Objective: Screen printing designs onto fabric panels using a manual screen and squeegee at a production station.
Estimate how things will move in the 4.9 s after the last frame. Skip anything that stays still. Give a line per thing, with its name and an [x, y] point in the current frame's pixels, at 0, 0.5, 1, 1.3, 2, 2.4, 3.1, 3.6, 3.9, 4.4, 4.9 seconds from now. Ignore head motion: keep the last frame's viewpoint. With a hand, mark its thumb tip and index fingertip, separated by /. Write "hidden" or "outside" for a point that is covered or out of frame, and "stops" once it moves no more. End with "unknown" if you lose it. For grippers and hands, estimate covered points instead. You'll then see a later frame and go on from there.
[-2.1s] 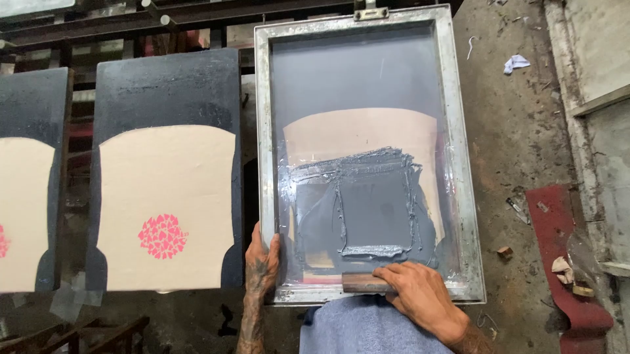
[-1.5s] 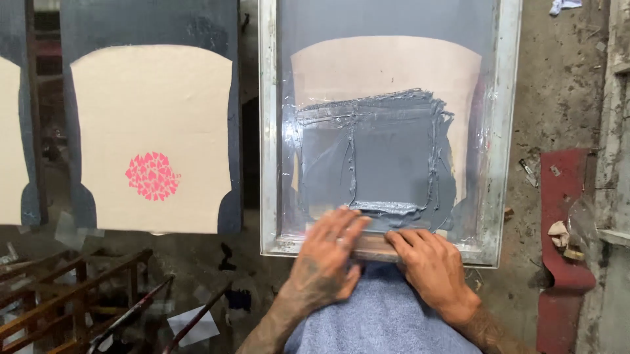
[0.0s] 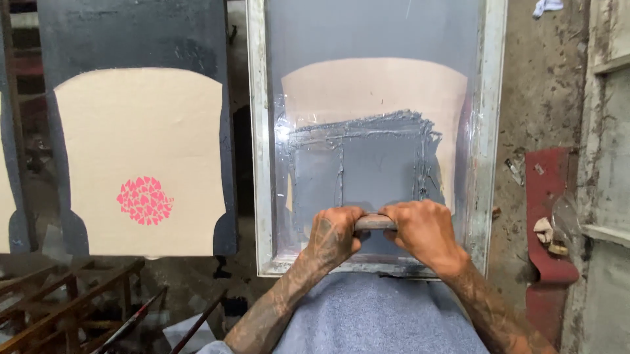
aluminium-framed printing screen: [376, 113] [376, 113] [376, 113] [376, 113] [376, 113] [373, 114] [375, 144] [222, 144] [284, 121] [276, 137] [289, 128]
wooden-handled squeegee: [375, 223] [378, 187] [379, 144] [374, 231] [380, 285] [379, 289] [353, 350] [181, 303] [250, 273] [273, 283] [263, 293]
left hand: [362, 232]/[361, 226] [362, 202]/[360, 190] [359, 154]/[363, 146] [358, 243]/[362, 236] [367, 312]/[368, 281] [277, 296]/[283, 274] [215, 307]/[232, 319] [71, 276]/[107, 282] [144, 231]/[162, 241] [171, 242]/[183, 246] [227, 316]/[236, 291]
right hand: [386, 232]/[391, 224] [393, 195]/[397, 189] [389, 155]/[394, 145] [390, 238]/[393, 235] [370, 304]/[375, 289] [480, 290]/[486, 271] [518, 343]/[531, 274] [278, 286]/[318, 237] [358, 260]/[387, 229] [363, 269]/[400, 214] [291, 320]/[284, 285]

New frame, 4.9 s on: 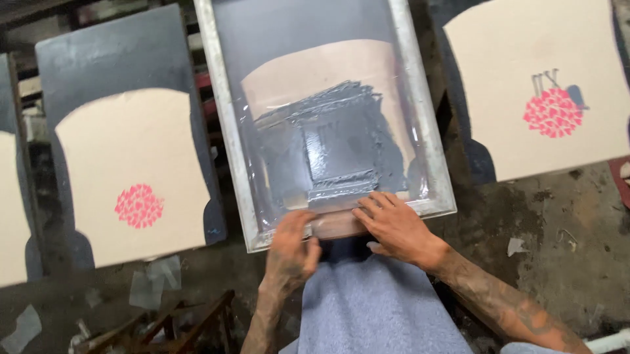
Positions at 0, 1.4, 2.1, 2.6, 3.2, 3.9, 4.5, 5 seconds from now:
wooden-handled squeegee: [341, 218] [343, 205] [330, 124] [338, 176] [337, 146] [332, 120] [326, 99] [328, 95]
left hand: [314, 240]/[317, 215] [337, 215]/[340, 198] [324, 126]/[324, 124] [336, 185]/[339, 175] [330, 148]/[327, 151] [325, 138]/[320, 127] [323, 120]/[316, 110] [325, 116]/[319, 105]
right hand: [370, 248]/[356, 211] [367, 210]/[348, 197] [337, 123]/[336, 122] [346, 176]/[339, 170] [350, 140]/[336, 138] [347, 126]/[348, 123] [334, 103]/[339, 106] [336, 95]/[334, 96]

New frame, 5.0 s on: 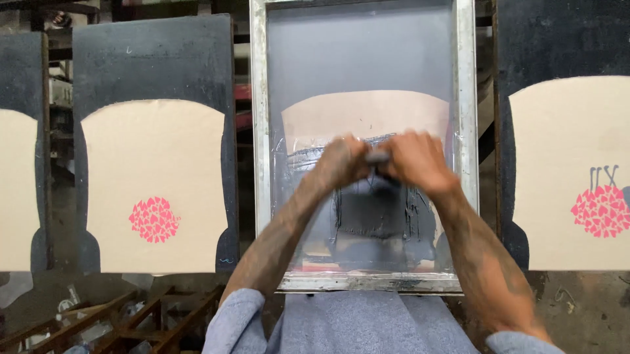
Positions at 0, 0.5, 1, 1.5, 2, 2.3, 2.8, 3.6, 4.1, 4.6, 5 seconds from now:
aluminium-framed printing screen: [365, 138] [365, 138] [365, 138] [359, 141] [371, 151] [360, 155] [353, 145] [350, 140] stops
wooden-handled squeegee: [376, 157] [373, 245] [361, 282] [359, 297] [365, 328] [360, 314] [355, 294] [357, 304] [349, 274] [354, 278] [359, 185]
left hand: [365, 173]/[362, 160] [367, 260]/[360, 250] [352, 289]/[357, 277] [250, 271]/[240, 261] [237, 284]/[246, 305] [236, 281]/[244, 305] [237, 271]/[241, 270] [284, 306]/[291, 291] [328, 296]/[336, 270] [335, 304]/[338, 284] [342, 200]/[344, 188]
right hand: [387, 166]/[384, 165] [389, 252]/[378, 247] [377, 291]/[363, 275] [476, 255]/[495, 237] [507, 279]/[527, 250] [500, 272]/[507, 235] [478, 261]/[491, 232] [393, 317]/[390, 280] [368, 291]/[361, 271] [373, 294]/[363, 279] [378, 211]/[373, 189]

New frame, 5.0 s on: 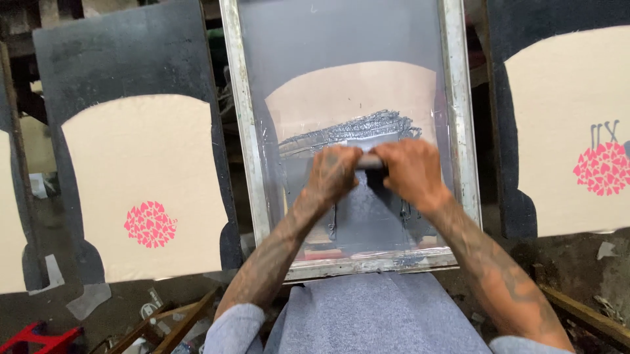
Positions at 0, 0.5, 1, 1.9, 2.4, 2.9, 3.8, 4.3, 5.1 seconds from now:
aluminium-framed printing screen: [352, 113] [352, 113] [352, 113] [352, 113] [352, 113] [352, 113] [352, 113] [350, 121] [346, 127]
wooden-handled squeegee: [369, 160] [374, 143] [376, 214] [379, 225] [371, 171] [378, 248] [371, 279] [364, 291] [355, 281]
left hand: [353, 177]/[354, 165] [353, 159]/[351, 146] [360, 240]/[356, 226] [364, 238]/[359, 232] [358, 189]/[355, 176] [357, 257]/[366, 252] [281, 264]/[274, 255] [237, 262]/[245, 288] [237, 259]/[257, 270]
right hand: [391, 184]/[384, 162] [390, 156]/[390, 143] [393, 230]/[384, 215] [401, 243]/[391, 229] [388, 188]/[388, 176] [405, 254]/[385, 245] [490, 233]/[499, 209] [500, 238]/[521, 203] [500, 244]/[499, 197]

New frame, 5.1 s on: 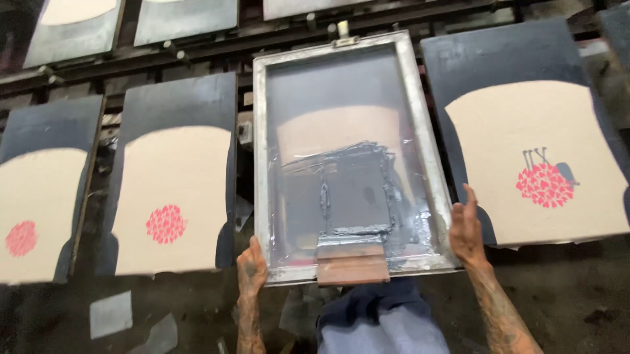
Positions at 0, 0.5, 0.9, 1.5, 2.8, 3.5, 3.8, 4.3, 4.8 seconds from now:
aluminium-framed printing screen: [349, 154] [332, 152] [343, 148] stops
wooden-handled squeegee: [351, 261] [341, 256] [342, 257] [342, 230] [348, 211] [343, 159] [345, 154] [342, 140] [350, 187]
left hand: [253, 238]/[268, 259] [247, 231]/[255, 250] [285, 240]/[290, 230] [327, 239]/[327, 230] [327, 203]/[333, 198] [330, 174]/[329, 164] [331, 164]/[331, 155] [331, 152]/[328, 141] [334, 198]/[333, 190]
right hand: [461, 205]/[464, 184] [428, 197]/[441, 172] [363, 288]/[354, 239] [350, 237]/[342, 219] [368, 225]/[359, 205] [362, 161]/[355, 155] [361, 159]/[357, 154] [356, 141]/[351, 138] [363, 190]/[357, 187]

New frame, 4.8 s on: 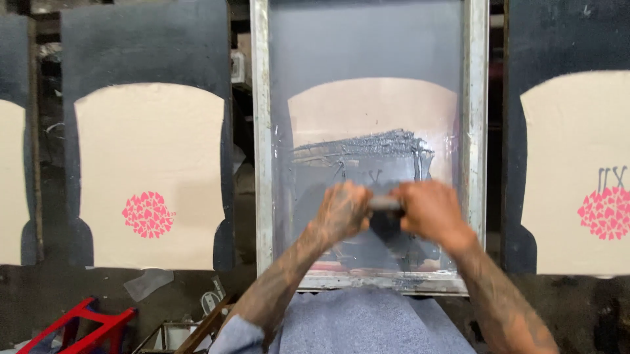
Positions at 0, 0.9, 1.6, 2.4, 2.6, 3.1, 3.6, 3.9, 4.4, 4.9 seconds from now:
aluminium-framed printing screen: [371, 131] [371, 131] [366, 126] [378, 139] [375, 145] [379, 127] [376, 150] [375, 138] stops
wooden-handled squeegee: [384, 204] [373, 274] [359, 301] [380, 311] [379, 316] [368, 281] [365, 292] [363, 301] [371, 271] [368, 273]
left hand: [365, 221]/[364, 209] [350, 282]/[358, 269] [258, 249]/[260, 257] [261, 252]/[267, 263] [266, 268]/[274, 267] [256, 233]/[268, 238] [273, 297]/[274, 281] [344, 346]/[353, 307] [347, 280]/[354, 276] [307, 245]/[313, 229]
right hand: [405, 221]/[398, 214] [392, 283]/[375, 268] [491, 269]/[497, 223] [552, 286]/[541, 227] [539, 288]/[532, 237] [481, 231]/[502, 198] unknown

